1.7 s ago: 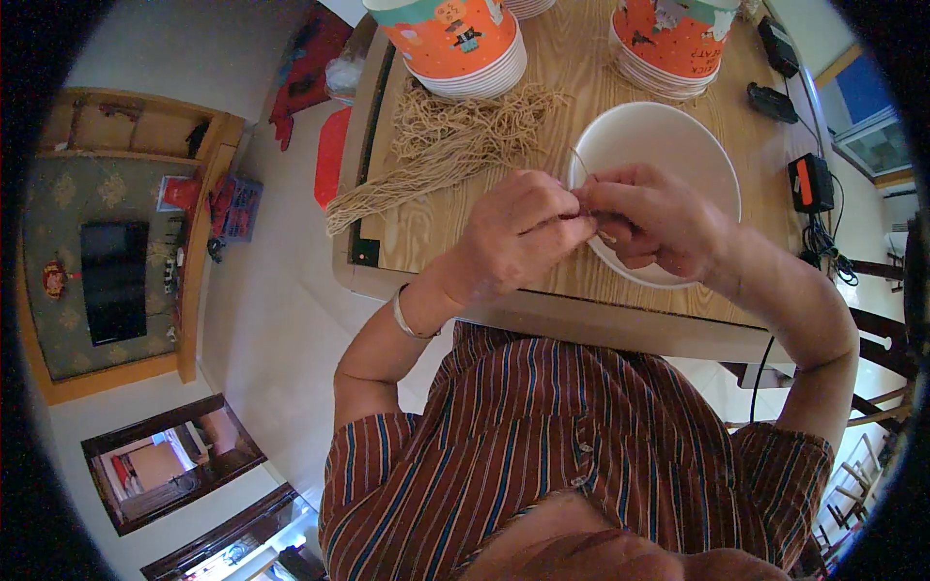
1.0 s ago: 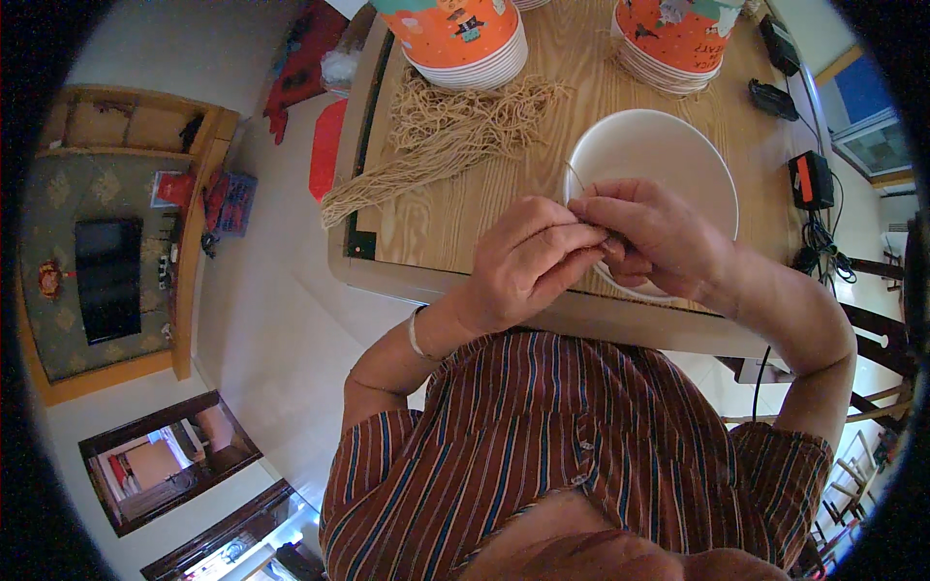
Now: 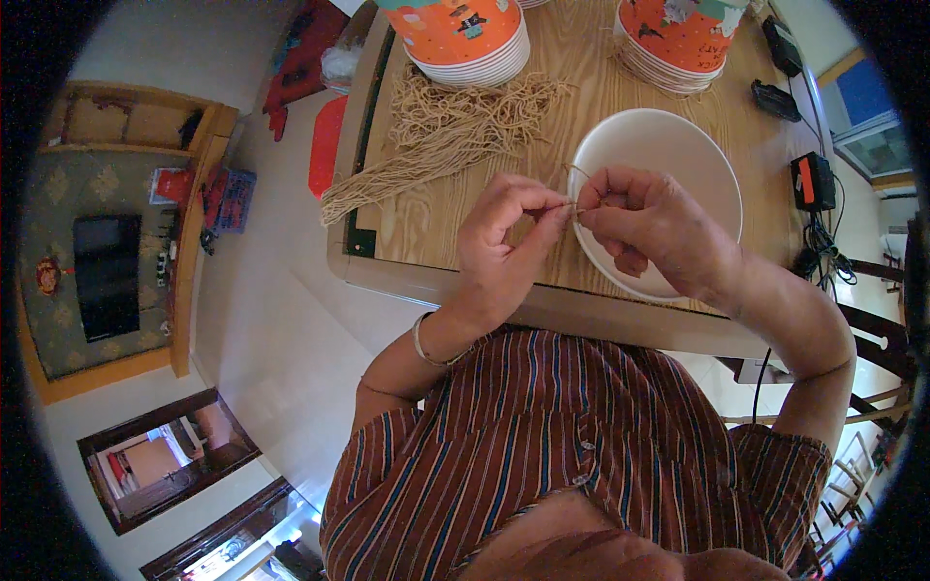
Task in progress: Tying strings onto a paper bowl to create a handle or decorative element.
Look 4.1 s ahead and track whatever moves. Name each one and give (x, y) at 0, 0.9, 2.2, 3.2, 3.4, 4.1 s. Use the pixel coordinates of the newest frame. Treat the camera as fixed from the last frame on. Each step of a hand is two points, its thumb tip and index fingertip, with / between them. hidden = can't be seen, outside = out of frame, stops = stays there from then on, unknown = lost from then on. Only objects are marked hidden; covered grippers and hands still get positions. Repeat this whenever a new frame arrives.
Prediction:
right hand: (584, 219)/(585, 218) (588, 220)/(596, 211) (593, 209)/(595, 198) (594, 211)/(593, 212) (596, 215)/(595, 216) (590, 227)/(604, 212)

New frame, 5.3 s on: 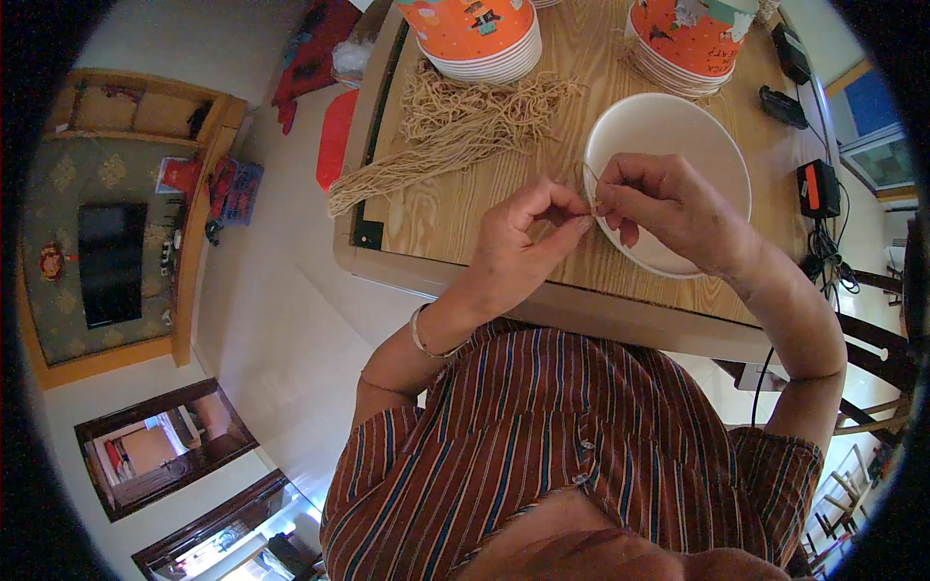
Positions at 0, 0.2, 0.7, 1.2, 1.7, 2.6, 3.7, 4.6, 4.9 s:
tan twine string: (593, 174) (594, 174) (591, 172) (593, 172) (594, 175) (585, 172) (586, 176) (584, 189) (596, 208)
left hand: (582, 225)/(578, 215) (578, 225)/(576, 217) (578, 222)/(571, 202) (582, 222)/(576, 209) (567, 223)/(561, 214) (568, 223)/(563, 202) (574, 220)/(574, 214) stops
right hand: (603, 197)/(607, 214) (603, 197)/(607, 215) (606, 186)/(608, 209) (607, 191)/(608, 207) (611, 197)/(608, 208) (604, 198)/(610, 192) (599, 190)/(604, 195) (590, 203)/(581, 179) (600, 185)/(583, 147)

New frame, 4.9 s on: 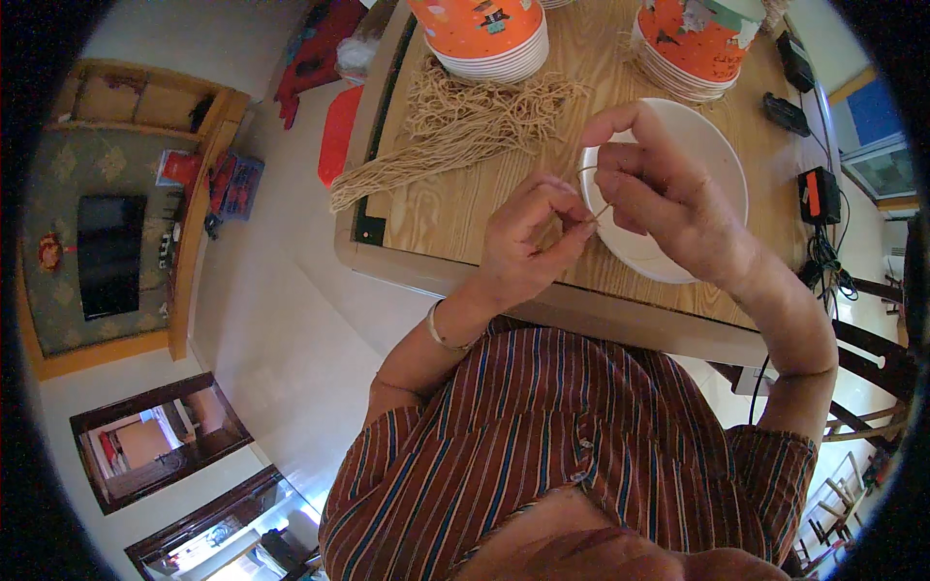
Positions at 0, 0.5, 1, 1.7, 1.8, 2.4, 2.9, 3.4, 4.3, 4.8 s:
white paper bowl: (664, 189) (664, 189) (664, 189) (664, 189) (664, 189) (690, 182) (648, 195) (629, 222) (638, 226) (638, 226)
tan twine string: (600, 208) (604, 191) (598, 200) (590, 212) (612, 194) (664, 162) (663, 185) (655, 213) (620, 248) (618, 245)
left hand: (585, 227)/(578, 218) (566, 195)/(566, 183) (579, 93)/(584, 74) (574, 113)/(579, 97) (580, 118)/(583, 105) (584, 169)/(614, 169) (545, 242)/(567, 232) (540, 292)/(571, 270) (646, 135)/(654, 166) (597, 101)/(611, 105)
right hand: (606, 184)/(590, 147) (605, 159)/(598, 130) (522, 242)/(474, 175) (597, 154)/(571, 93) (618, 144)/(591, 92) (723, 148)/(711, 116) (773, 126)/(768, 112) (758, 106)/(747, 83) (666, 244)/(639, 186) (667, 247)/(639, 204)

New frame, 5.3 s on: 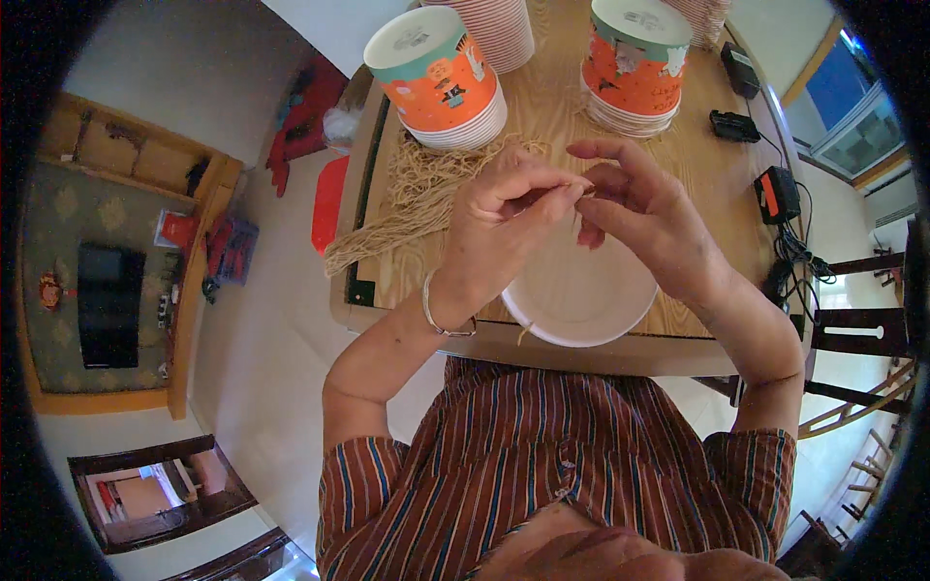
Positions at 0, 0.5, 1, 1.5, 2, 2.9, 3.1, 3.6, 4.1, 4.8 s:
tan twine string: (570, 259) (574, 258) (559, 271) (573, 264) (583, 265) (588, 273) (594, 271) (593, 274) (601, 281) (570, 268)
left hand: (573, 196)/(582, 186) (568, 201)/(579, 192) (569, 177)/(563, 222) (575, 212)/(569, 231) (571, 228)/(577, 224) (577, 235)/(575, 220) (567, 204)/(565, 193) (542, 190)/(540, 179) (522, 256)/(523, 218) (531, 215)/(548, 203)
right hand: (584, 209)/(570, 160) (588, 209)/(586, 215) (590, 227)/(590, 237) (593, 231)/(598, 232) (604, 235)/(610, 223) (614, 259)/(611, 233) (615, 257)/(614, 237) (613, 246)/(614, 240) (584, 234)/(588, 241) (572, 232)/(576, 251)

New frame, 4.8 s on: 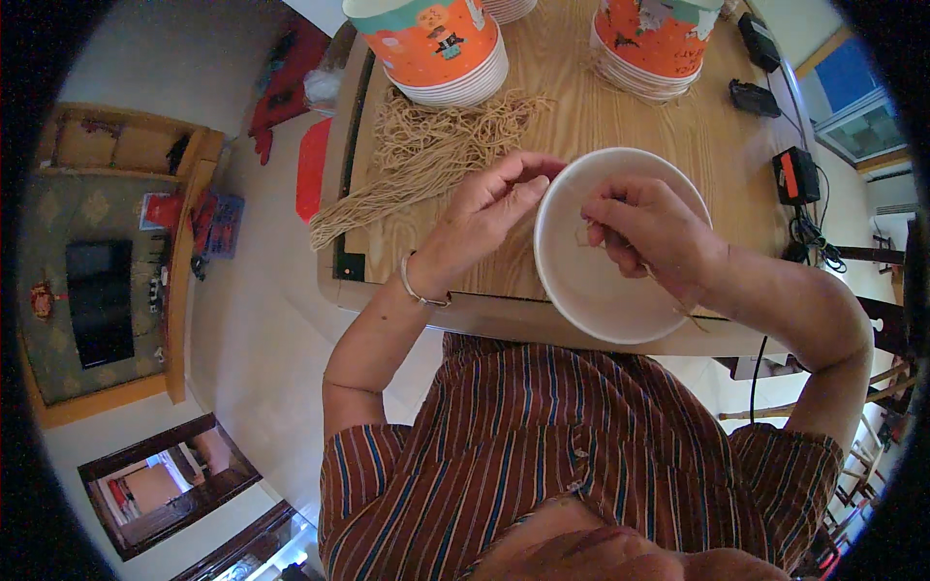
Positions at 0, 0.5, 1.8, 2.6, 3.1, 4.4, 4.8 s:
white paper bowl: (623, 247) (627, 246) (624, 250) (623, 253) (621, 253) (621, 264) (620, 265)
tan twine string: (584, 243) (588, 240) (587, 237) (576, 232) (573, 231) (531, 186) (604, 276)
left hand: (542, 182)/(561, 169) (547, 184)/(563, 172) (544, 195)/(560, 174) (541, 192)/(549, 176) (540, 192)/(545, 180) (481, 150)/(496, 151) (531, 207)/(539, 190)
right hand: (590, 204)/(593, 224) (592, 204)/(594, 222) (584, 201)/(582, 218) (572, 200)/(578, 226) (569, 201)/(574, 226) (569, 229)/(561, 244) (568, 226)/(564, 232)

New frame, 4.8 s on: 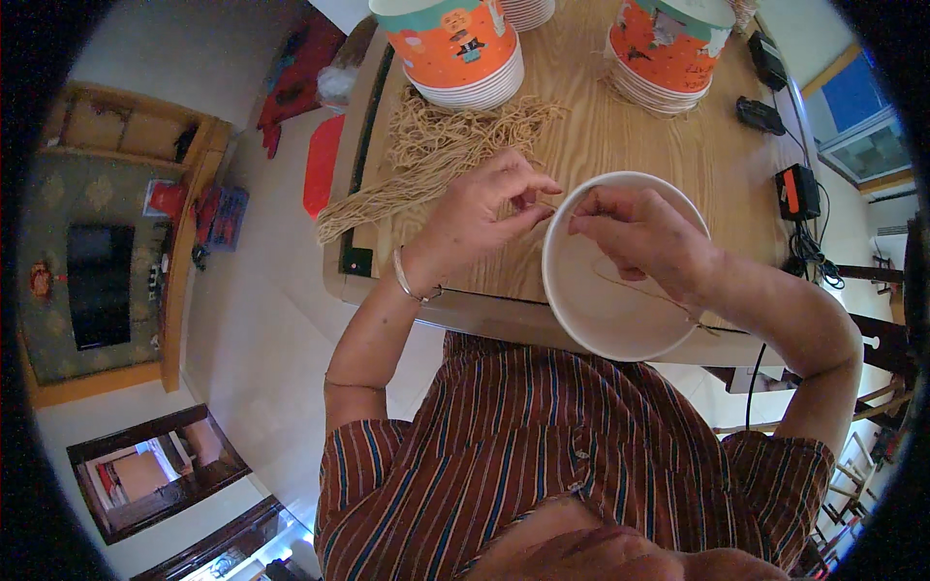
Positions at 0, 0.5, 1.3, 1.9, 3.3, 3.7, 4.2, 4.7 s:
white paper bowl: (628, 267) (638, 271) (622, 212) (616, 199) (636, 207) stops
tan twine string: (610, 280) (635, 271) (550, 236) (663, 173) (574, 232) (571, 238) (581, 222) (560, 213)
left hand: (542, 210)/(550, 194) (513, 201)/(515, 191) (531, 249)/(528, 237) (516, 210)/(532, 198) (567, 264)/(575, 251) (567, 255)/(572, 237) (579, 256)/(588, 242) (539, 213)/(545, 214)
right hand: (578, 230)/(573, 236) (592, 230)/(582, 223) (566, 227)/(559, 221) (577, 254)/(543, 227) (569, 219)/(574, 222) (573, 219)/(598, 242) (581, 215)/(602, 238) (565, 214)/(579, 235)

